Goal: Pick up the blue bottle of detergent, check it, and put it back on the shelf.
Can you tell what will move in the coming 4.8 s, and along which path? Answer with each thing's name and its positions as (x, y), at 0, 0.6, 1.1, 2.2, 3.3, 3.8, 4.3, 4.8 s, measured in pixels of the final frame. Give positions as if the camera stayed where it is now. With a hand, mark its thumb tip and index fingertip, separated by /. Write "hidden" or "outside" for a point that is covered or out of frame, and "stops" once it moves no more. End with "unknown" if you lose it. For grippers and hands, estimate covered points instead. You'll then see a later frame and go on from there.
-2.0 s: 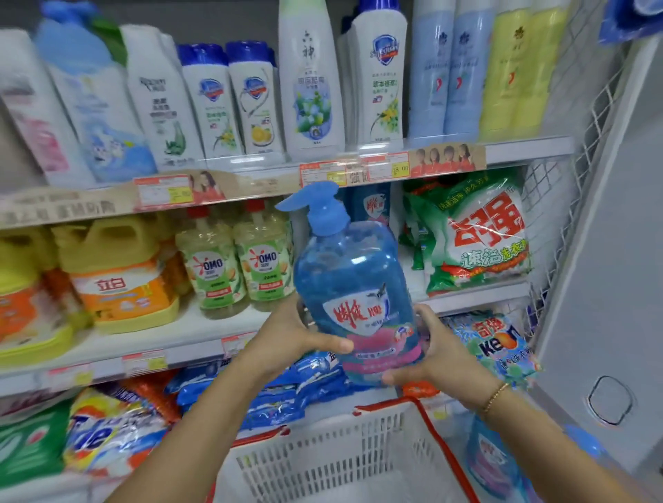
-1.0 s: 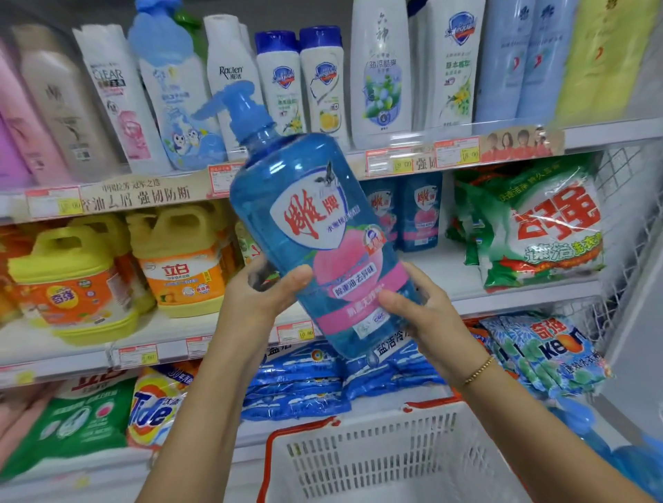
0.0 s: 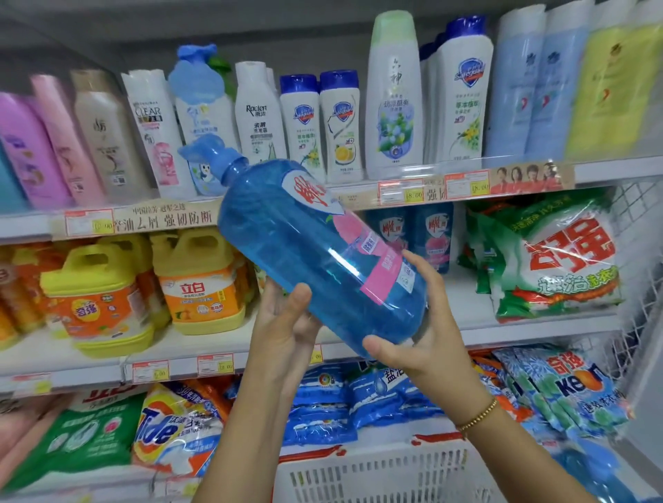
blue detergent pump bottle: (321, 254) (341, 270) (325, 271) (311, 271) (399, 314) (520, 308) outside outside
left hand: (318, 283)/(307, 242) (332, 318)/(322, 271) (330, 305)/(303, 261) (314, 298)/(276, 252) (338, 254)/(360, 260) (463, 236)/(474, 260) outside/(617, 308) outside
right hand: (361, 346)/(393, 255) (438, 309)/(362, 311) (382, 320)/(405, 263) (347, 361)/(383, 285) (485, 306)/(445, 370) outside/(556, 305) outside outside

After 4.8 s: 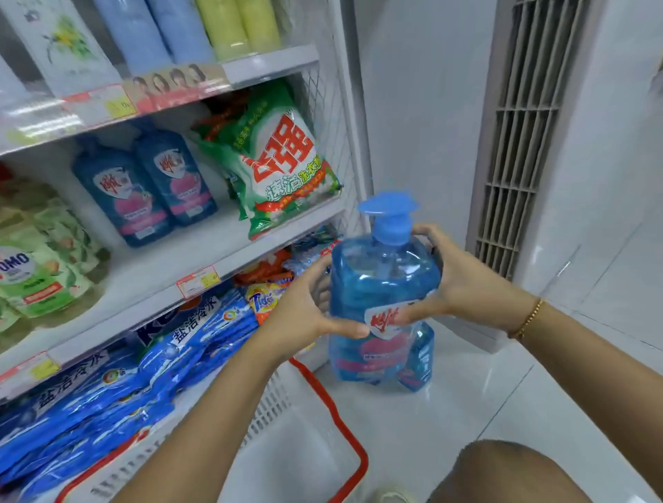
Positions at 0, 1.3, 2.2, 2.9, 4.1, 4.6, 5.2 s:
blue detergent pump bottle: (381, 303) (387, 363) hidden hidden (325, 342) stops
blue detergent pump bottle: (121, 195) (121, 195) (122, 194) (132, 199) (122, 326) (68, 292) outside
left hand: (368, 336)/(355, 260) (365, 325)/(358, 301) (148, 216)/(118, 210) (149, 202)/(113, 202) (103, 336)/(139, 317) (28, 395)/(6, 300) outside
right hand: (398, 320)/(392, 240) (392, 402)/(401, 353) (188, 247)/(198, 231) (191, 234)/(202, 230) (149, 385)/(168, 347) (92, 388)/(60, 341) (3, 391)/(8, 286)

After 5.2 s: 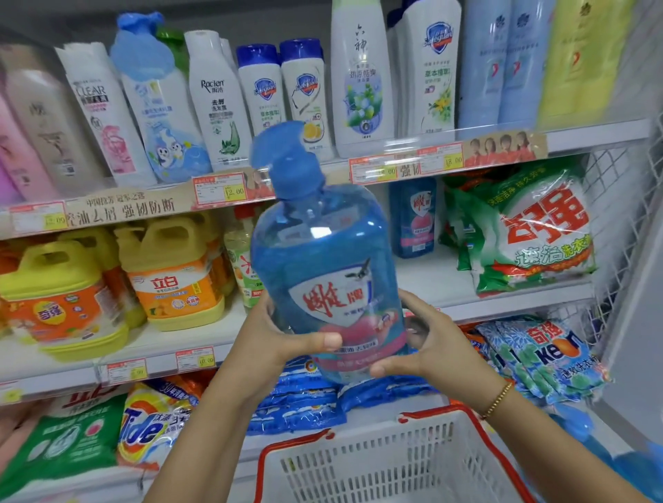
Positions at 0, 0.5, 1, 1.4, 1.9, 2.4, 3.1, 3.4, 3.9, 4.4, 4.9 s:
blue detergent pump bottle: (329, 282) (309, 253) (292, 254) (287, 266) (294, 257) (309, 264) (291, 252) (315, 252) (291, 286) (288, 290) (314, 306)
left hand: (342, 349)/(325, 288) (326, 291)/(307, 251) (275, 275)/(288, 235) (264, 285)/(282, 242) (288, 271)/(279, 237) (288, 291)/(284, 235) (270, 270)/(256, 231) (282, 280)/(279, 234) (247, 283)/(261, 251) (230, 271)/(286, 272) (283, 278)/(313, 278)
right hand: (368, 379)/(371, 292) (332, 350)/(395, 258) (327, 358)/(375, 254) (344, 351)/(353, 270) (334, 341)/(367, 246) (405, 292)/(355, 276) (331, 348)/(360, 248) (402, 318)/(355, 277) (410, 315)/(323, 336) (404, 306)/(320, 331) (429, 303)/(362, 307)

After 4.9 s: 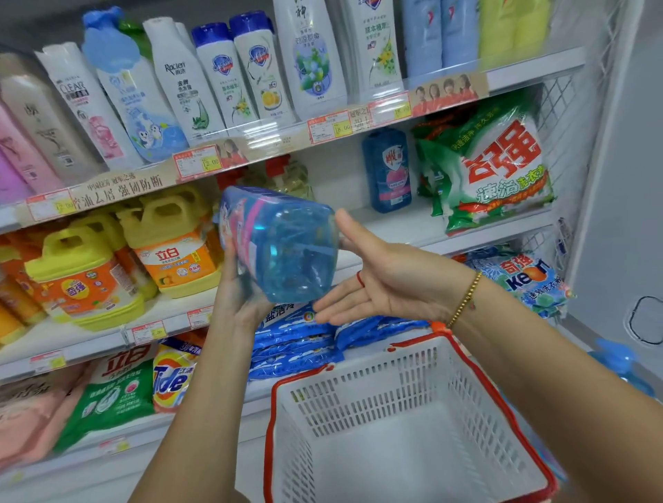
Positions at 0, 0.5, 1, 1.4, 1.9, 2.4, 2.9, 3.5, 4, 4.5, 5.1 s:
blue detergent pump bottle: (280, 244) (349, 187) (394, 167) (368, 168) (353, 181) (350, 180) (349, 180) (330, 165) stops
blue detergent pump bottle: (388, 170) (388, 170) (388, 170) (388, 170) (388, 170) (389, 176) (385, 181) (385, 187) (387, 224) (363, 205) (301, 232)
left hand: (250, 223)/(279, 225) (359, 215)/(322, 182) (393, 215)/(373, 172) (373, 204)/(350, 174) (366, 211)/(336, 198) (359, 195)/(336, 183) (360, 206)/(339, 204) (382, 202)/(378, 197) (383, 225)/(380, 229) (359, 263)/(333, 200) (309, 267)/(291, 226)
right hand: (344, 215)/(316, 238) (396, 215)/(375, 230) (420, 193)/(406, 185) (396, 171)/(382, 172) (377, 209)/(370, 201) (381, 186)/(395, 168) (380, 191)/(393, 178) (382, 197)/(387, 192) (393, 236)/(382, 239) (375, 267)/(367, 207) (333, 280)/(319, 214)

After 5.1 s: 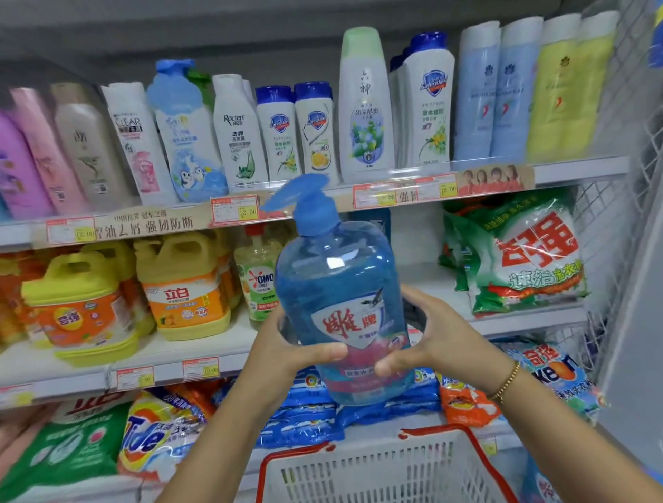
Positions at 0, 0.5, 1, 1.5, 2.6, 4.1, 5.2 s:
blue detergent pump bottle: (345, 311) (259, 265) (242, 240) (256, 254) (260, 250) (293, 289) (489, 237)
left hand: (354, 359)/(331, 298) (284, 272)/(272, 254) (227, 257)/(236, 233) (270, 293)/(243, 240) (271, 292)/(275, 251) (240, 262)/(260, 245) (417, 301)/(392, 231)
right hand: (374, 373)/(364, 291) (302, 343)/(347, 260) (289, 322)/(314, 242) (321, 292)/(311, 250) (365, 264)/(310, 280) (381, 234)/(341, 272) (420, 316)/(423, 249)

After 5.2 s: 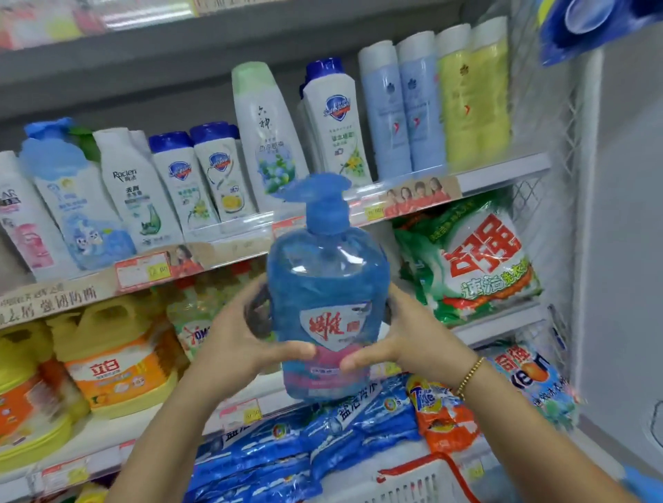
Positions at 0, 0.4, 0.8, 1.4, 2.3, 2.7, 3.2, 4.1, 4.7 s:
blue detergent pump bottle: hidden hidden hidden hidden hidden hidden hidden (559, 502) outside
blue detergent pump bottle: (328, 309) (386, 276) (387, 275) (415, 272) (384, 275) (375, 267) (361, 264) (366, 257) (366, 257)
left hand: (325, 358)/(297, 277) (368, 300)/(368, 265) (368, 302)/(369, 274) (412, 277)/(413, 241) (388, 324)/(371, 290) (377, 296)/(361, 287) (335, 291)/(309, 283) (390, 318)/(389, 344) outside
right hand: (339, 370)/(340, 288) (385, 305)/(404, 261) (384, 315)/(403, 267) (403, 316)/(412, 293) (384, 291)/(400, 271) (376, 292)/(399, 258) (367, 271)/(375, 250) (419, 293)/(426, 302) outside

